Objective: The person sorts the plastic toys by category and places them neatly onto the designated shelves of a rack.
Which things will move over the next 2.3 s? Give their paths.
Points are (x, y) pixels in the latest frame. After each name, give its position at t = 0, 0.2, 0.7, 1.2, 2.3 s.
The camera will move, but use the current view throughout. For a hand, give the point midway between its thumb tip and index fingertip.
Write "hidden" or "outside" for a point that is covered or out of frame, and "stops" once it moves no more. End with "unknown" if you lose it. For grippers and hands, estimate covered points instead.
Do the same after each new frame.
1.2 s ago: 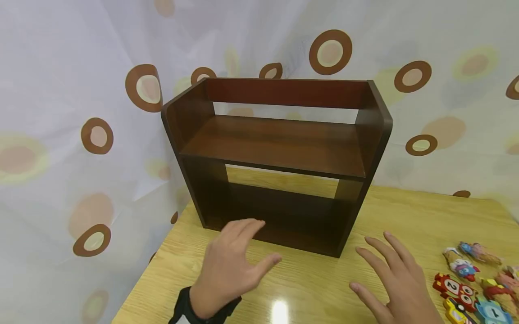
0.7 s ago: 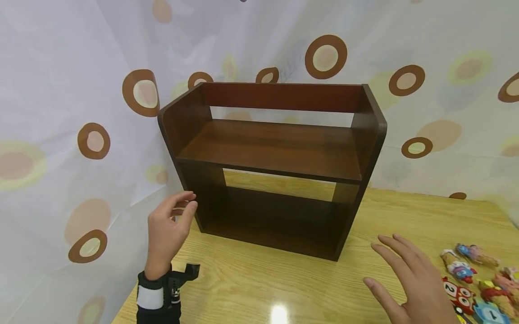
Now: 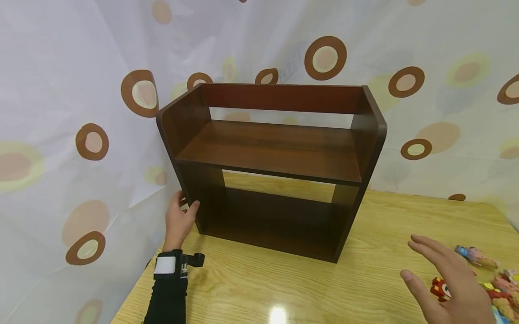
left hand: (200, 194) (205, 198) (206, 199) (207, 200) (210, 204)
right hand: (404, 248) (412, 248) (430, 250) (424, 254) (422, 259)

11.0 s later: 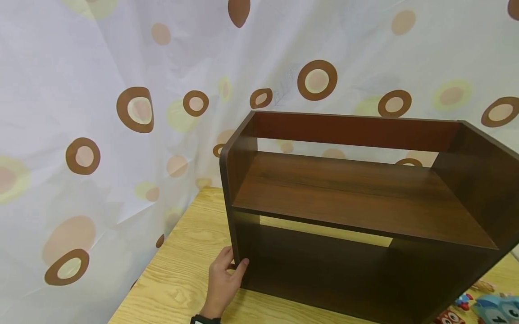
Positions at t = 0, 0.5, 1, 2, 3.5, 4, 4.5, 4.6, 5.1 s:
blue owl toy: hidden hidden (445, 288) (355, 278) (271, 266) (258, 264) stops

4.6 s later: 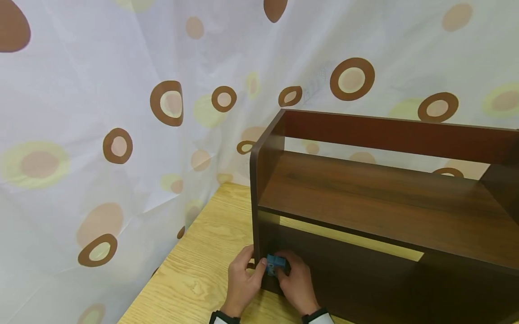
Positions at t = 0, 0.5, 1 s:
right hand: (280, 258) (282, 257) (308, 253)

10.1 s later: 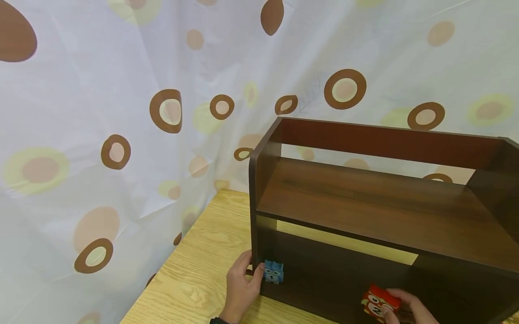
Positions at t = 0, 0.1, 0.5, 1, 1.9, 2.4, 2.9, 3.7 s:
red owl toy: (380, 303) (372, 301) (341, 293) (313, 285) (295, 278) stops

